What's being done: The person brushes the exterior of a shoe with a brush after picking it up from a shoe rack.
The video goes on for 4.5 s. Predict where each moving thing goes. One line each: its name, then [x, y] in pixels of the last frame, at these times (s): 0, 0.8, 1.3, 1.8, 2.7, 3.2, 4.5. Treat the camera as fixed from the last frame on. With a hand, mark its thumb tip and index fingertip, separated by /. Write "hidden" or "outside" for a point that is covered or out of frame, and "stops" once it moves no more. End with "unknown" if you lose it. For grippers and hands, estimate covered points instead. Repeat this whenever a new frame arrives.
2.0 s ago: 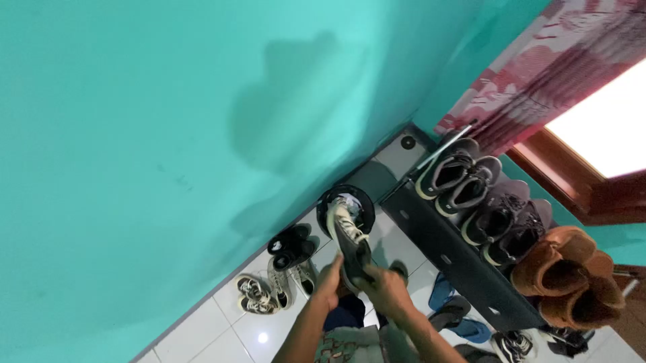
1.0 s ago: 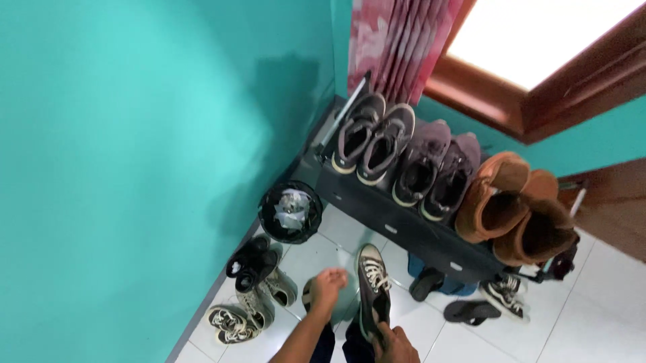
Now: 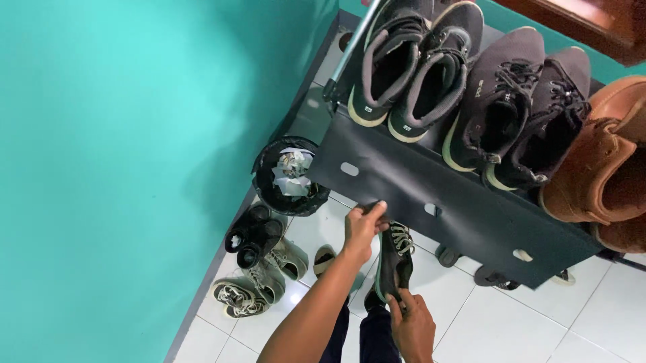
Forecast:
dark low-top sneaker with white laces and toe cap: [395, 260] [416, 221] [387, 185] hidden hidden hidden hidden
wooden shoe brush: hidden hidden hidden hidden [357, 189] hidden [432, 248]
black shoe rack cover flap: [444, 202] [445, 194] [441, 180] [429, 178] [426, 170] [430, 171] [536, 181]
left hand: [383, 204]/[383, 208] [420, 166]/[426, 172] [420, 178]/[426, 192] [417, 172]/[421, 185] [414, 172]/[409, 199] [409, 174]/[409, 194] [362, 180]/[359, 177]
right hand: [390, 297]/[398, 292] [401, 262]/[408, 254] [396, 203]/[402, 205] [413, 177]/[403, 193] [407, 180]/[402, 197] [411, 185]/[409, 199] [456, 221]/[455, 215]

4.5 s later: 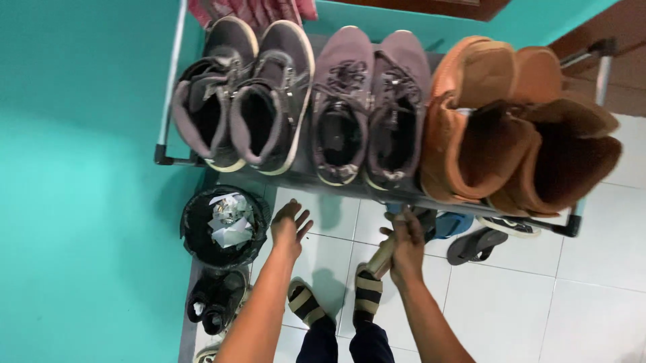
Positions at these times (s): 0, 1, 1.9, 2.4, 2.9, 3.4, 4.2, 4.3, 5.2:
black sneaker with white side stripe: [510, 226] [510, 226] [510, 226] [510, 226] [510, 226] [510, 226] [517, 277] [522, 286] outside
wooden shoe brush: [383, 256] [396, 355] [485, 350] [482, 344] [464, 339] hidden hidden hidden hidden
left hand: [293, 205]/[295, 201] [329, 339]/[325, 337] [421, 358]/[415, 354] [421, 345]/[416, 343] [399, 344]/[395, 345] [413, 346]/[412, 346] [427, 343]/[423, 344] [416, 353]/[411, 354] outside
right hand: [397, 220]/[398, 210] [402, 314]/[396, 305] [481, 303]/[469, 297] [477, 299]/[468, 295] [455, 295]/[451, 291] [444, 287]/[445, 277] [450, 305]/[446, 294] [453, 313]/[451, 306] outside

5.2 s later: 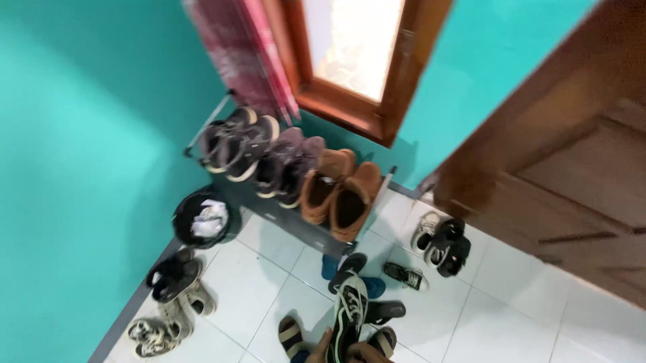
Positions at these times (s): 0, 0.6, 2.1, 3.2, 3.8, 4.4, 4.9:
black sneaker with white side stripe: [349, 318] outside outside outside outside stops
wooden shoe brush: hidden [241, 308] [109, 127] [160, 168] [122, 144] [138, 149] [132, 151]
left hand: [328, 316]/[342, 316] [216, 275]/[248, 269] [124, 169]/[162, 158] [25, 122]/[35, 124] [46, 118]/[55, 117] [33, 112]/[56, 115] [40, 114]/[62, 120]
right hand: [347, 351]/[345, 344] [224, 307]/[225, 293] [100, 128]/[98, 123] [138, 149]/[136, 142] [100, 143]/[97, 138] [111, 152]/[114, 148] [106, 151]/[105, 148]

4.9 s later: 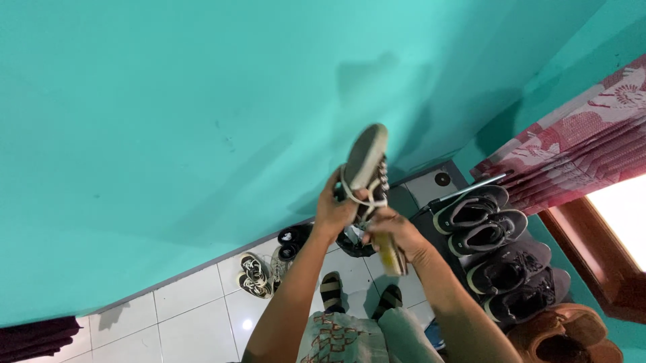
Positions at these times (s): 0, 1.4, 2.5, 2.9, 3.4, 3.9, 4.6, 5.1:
black sneaker with white side stripe: [366, 171] [355, 184] [354, 206] [355, 212] [364, 209] [352, 202] [343, 195] [345, 194]
wooden shoe brush: [390, 253] [395, 266] hidden hidden hidden [385, 236] [367, 231] [364, 230]
left hand: [366, 189]/[344, 166] [350, 191]/[339, 178] [342, 206]/[347, 211] [340, 208]/[354, 215] [358, 229]/[340, 189] [354, 205]/[332, 171] [357, 203]/[319, 183] [354, 202]/[322, 178]
right hand: [368, 230]/[361, 218] [354, 249]/[355, 233] [366, 229]/[372, 215] [373, 215]/[377, 209] [367, 214]/[371, 207] [402, 205]/[399, 212] [373, 228]/[373, 223] [366, 227]/[370, 227]

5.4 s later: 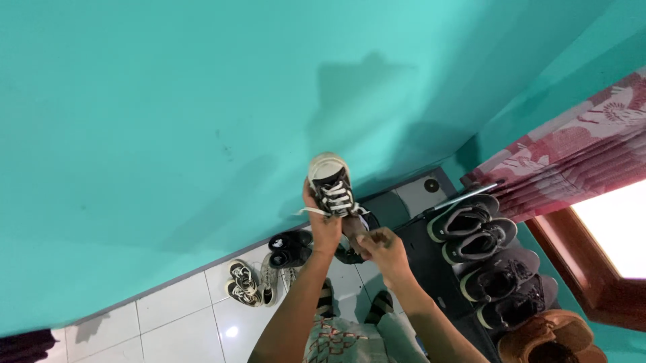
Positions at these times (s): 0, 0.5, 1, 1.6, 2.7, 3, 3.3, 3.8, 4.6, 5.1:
black sneaker with white side stripe: [333, 194] [348, 191] [363, 198] [352, 196] [340, 204] [356, 217] [362, 229] [375, 214] [373, 222] [363, 220]
wooden shoe brush: [354, 230] [363, 232] [364, 228] [366, 223] [378, 254] [403, 236] [394, 236] [393, 224] [400, 235] [399, 234]
left hand: [343, 199]/[312, 177] [358, 198]/[323, 166] [368, 201]/[352, 173] [348, 197]/[340, 175] [329, 199]/[332, 198] [342, 212]/[348, 216] [356, 228]/[358, 225] [362, 227]/[363, 231] [361, 223]/[366, 225] [354, 223]/[358, 229]
right hand: [360, 233]/[367, 233] [360, 250]/[365, 218] [374, 228]/[376, 202] [371, 240]/[376, 220] [389, 265]/[378, 248] [387, 234]/[389, 225] [374, 237]/[372, 227] [371, 230]/[388, 219] [380, 235]/[383, 221] [378, 237]/[404, 225]

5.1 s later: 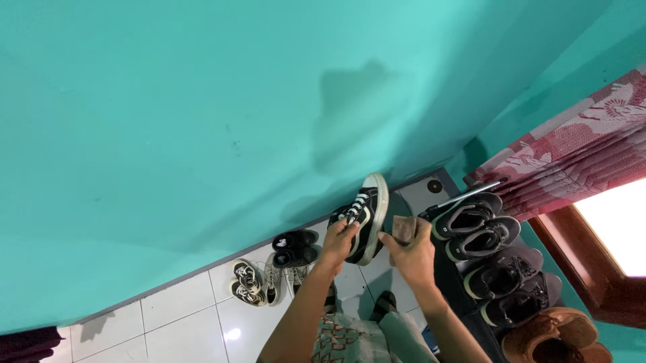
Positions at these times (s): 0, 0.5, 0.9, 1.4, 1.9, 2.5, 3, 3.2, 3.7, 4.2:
black sneaker with white side stripe: [366, 219] [356, 224] [357, 229] [349, 237] [354, 227] [357, 234] [357, 227] stops
wooden shoe brush: [403, 233] [365, 258] [361, 253] [379, 227] [349, 250] [362, 224] [365, 220] [364, 222] [373, 220] [382, 214]
left hand: [357, 222]/[361, 228] [344, 220]/[339, 217] [343, 226]/[341, 221] [339, 231]/[343, 227] [339, 229]/[338, 221] [344, 242]/[349, 235] [343, 236]/[348, 227] [343, 234]/[347, 225] [340, 230]/[343, 221] [343, 226]/[346, 220]
right hand: [383, 236]/[408, 224] [359, 267]/[367, 237] [363, 261]/[358, 234] [375, 242]/[384, 214] [364, 261]/[360, 232] [364, 244]/[365, 218] [368, 235]/[371, 219] [365, 242]/[369, 215] [376, 236]/[380, 208] [378, 232]/[385, 216]

